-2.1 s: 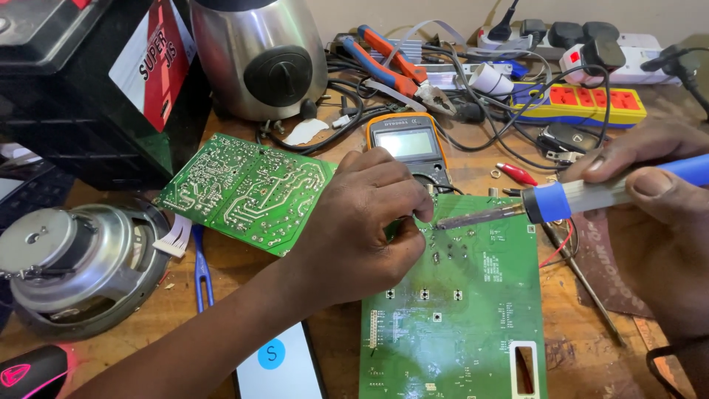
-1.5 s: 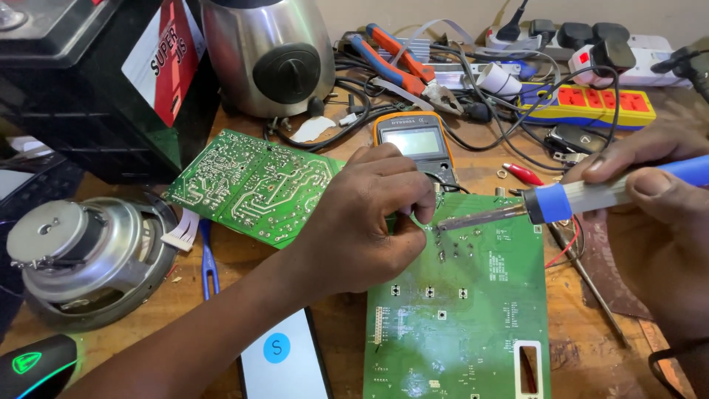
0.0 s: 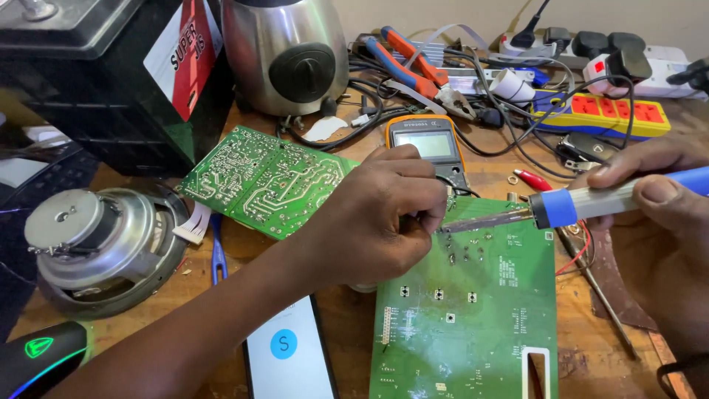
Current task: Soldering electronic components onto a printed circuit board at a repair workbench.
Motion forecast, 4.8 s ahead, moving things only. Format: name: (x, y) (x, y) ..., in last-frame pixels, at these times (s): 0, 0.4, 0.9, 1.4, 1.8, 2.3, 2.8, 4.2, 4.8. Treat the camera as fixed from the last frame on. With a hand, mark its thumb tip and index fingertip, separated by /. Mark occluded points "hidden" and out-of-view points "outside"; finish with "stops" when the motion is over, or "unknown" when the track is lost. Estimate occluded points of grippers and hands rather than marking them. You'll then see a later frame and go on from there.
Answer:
blue and grey soldering iron: (582, 204) (586, 202) (582, 203) (597, 192) (598, 188) (605, 179) (604, 182) (601, 178) (601, 185)
thin solder wire: (434, 232) (437, 231) (435, 231) (435, 217) (436, 206) (436, 192) (441, 185) (449, 186) hidden
left hand: (413, 223)/(415, 232) (414, 224)/(416, 233) (413, 224)/(415, 232) (419, 217)/(416, 230) (418, 201)/(431, 202) (417, 196)/(431, 192) (429, 185)/(432, 185) (429, 192)/(440, 192) (425, 195)/(442, 199)
right hand: (644, 186)/(615, 179) (651, 179)/(618, 176) (642, 181)/(612, 178) (660, 169)/(636, 170) (663, 169)/(636, 168) (669, 162)/(639, 157) (669, 164)/(633, 160) (667, 165)/(632, 160) (666, 184)/(631, 178)

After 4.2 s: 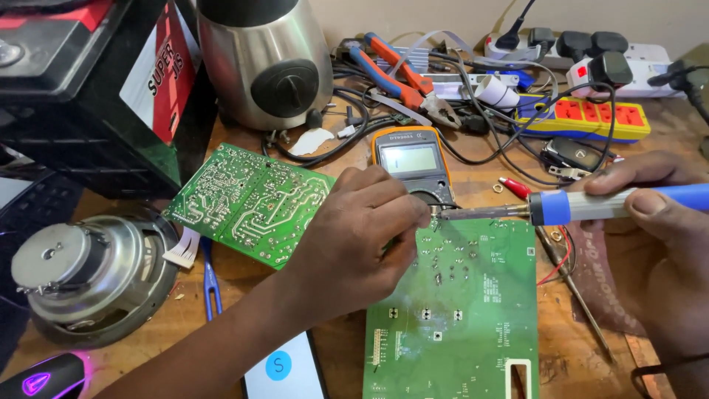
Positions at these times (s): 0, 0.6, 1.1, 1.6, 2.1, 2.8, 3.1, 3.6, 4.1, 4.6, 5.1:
blue and grey soldering iron: (576, 206) (575, 215) (575, 212) (574, 215) (575, 223) (580, 225) (579, 226) (561, 233) (550, 237) (548, 237) (575, 224)
thin solder wire: (430, 219) hidden hidden hidden hidden (396, 215) (392, 221) (396, 226) (392, 235) (395, 243) (399, 245)
left hand: (410, 225)/(420, 226) (406, 228)/(423, 234) (413, 230)/(424, 236) (416, 235)/(425, 240) (415, 235)/(424, 241) (391, 222)/(403, 217) (383, 223)/(386, 227) (377, 227)/(385, 232) (370, 236)/(381, 243) (374, 247)/(379, 251) (381, 251)/(384, 255)
right hand: (637, 199)/(606, 188) (635, 219)/(604, 209) (636, 206)/(600, 204) (635, 209)/(602, 207) (635, 231)/(608, 225) (643, 240)/(613, 233) (640, 238)/(610, 231) (625, 240)/(591, 230) (609, 240)/(575, 230) (605, 238)/(571, 229) (636, 219)/(602, 211)

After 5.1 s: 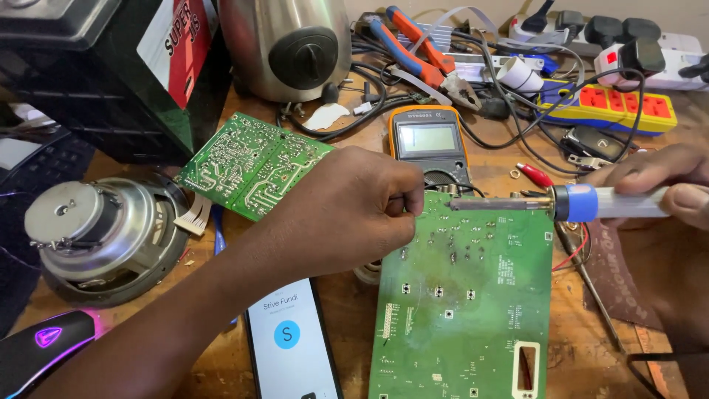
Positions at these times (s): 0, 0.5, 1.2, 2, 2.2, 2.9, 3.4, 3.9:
blue and grey soldering iron: (604, 203) (579, 206) (580, 206) (580, 209) (580, 209) (589, 199) (575, 199) (570, 200)
thin solder wire: (420, 216) (424, 214) (427, 214) hidden hidden (407, 194) stops
left hand: (401, 221)/(404, 226) (399, 219)/(405, 228) (405, 215)/(409, 228) (408, 219)/(412, 227) (410, 219)/(413, 227) (378, 199)/(405, 195) (388, 193)/(400, 199) (379, 196)/(394, 201)
right hand: (671, 198)/(635, 190) (640, 196)/(600, 191) (640, 192)/(601, 188) (642, 196)/(604, 191) (643, 199)/(604, 190) (655, 190)/(613, 181) (640, 191)/(597, 189) (634, 196)/(596, 182)

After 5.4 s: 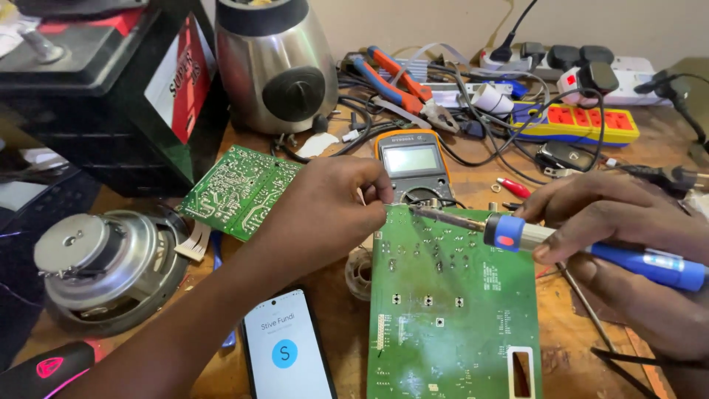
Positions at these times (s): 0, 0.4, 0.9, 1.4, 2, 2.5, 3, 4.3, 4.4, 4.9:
blue and grey soldering iron: (532, 237) (563, 188) (547, 215) (536, 216) (541, 221) (527, 235) (537, 230) stops
thin solder wire: (392, 205) (388, 205) (389, 204) (391, 204) (392, 209) (389, 212) (394, 214) (397, 219) (396, 219) (395, 213)
left hand: (371, 209)/(383, 213) (366, 206)/(388, 211) (374, 204)/(381, 204) (368, 208)/(380, 211) (366, 214)/(378, 215) (364, 214)/(377, 217) (367, 216)/(375, 220) (368, 223)/(375, 227) (368, 224)/(374, 226) (368, 218)/(373, 222)
right hand: (569, 253)/(541, 259) (632, 171)/(558, 164) (573, 202)/(550, 207) (563, 200)/(538, 209) (572, 205)/(547, 211) (553, 226)/(533, 230) (557, 224)/(541, 221) (554, 222)/(543, 221) (552, 224)/(540, 223) (552, 218)/(535, 218)

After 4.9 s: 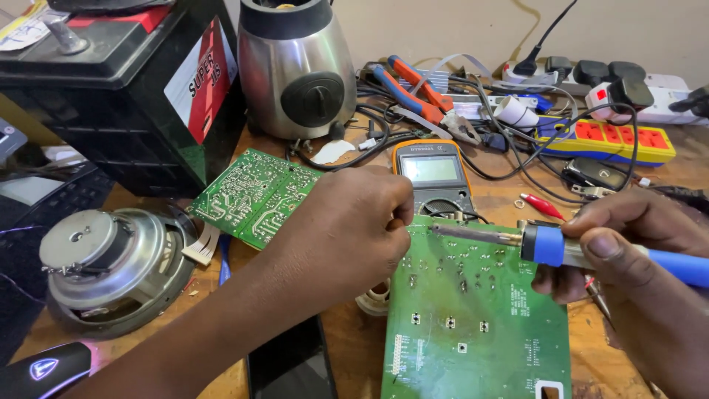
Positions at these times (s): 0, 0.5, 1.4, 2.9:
blue and grey soldering iron: (571, 249) (559, 256) (581, 239) (564, 244)
right hand: (594, 238)/(571, 238) (571, 260)/(568, 242) (609, 230)/(578, 222) (586, 232)/(550, 223)

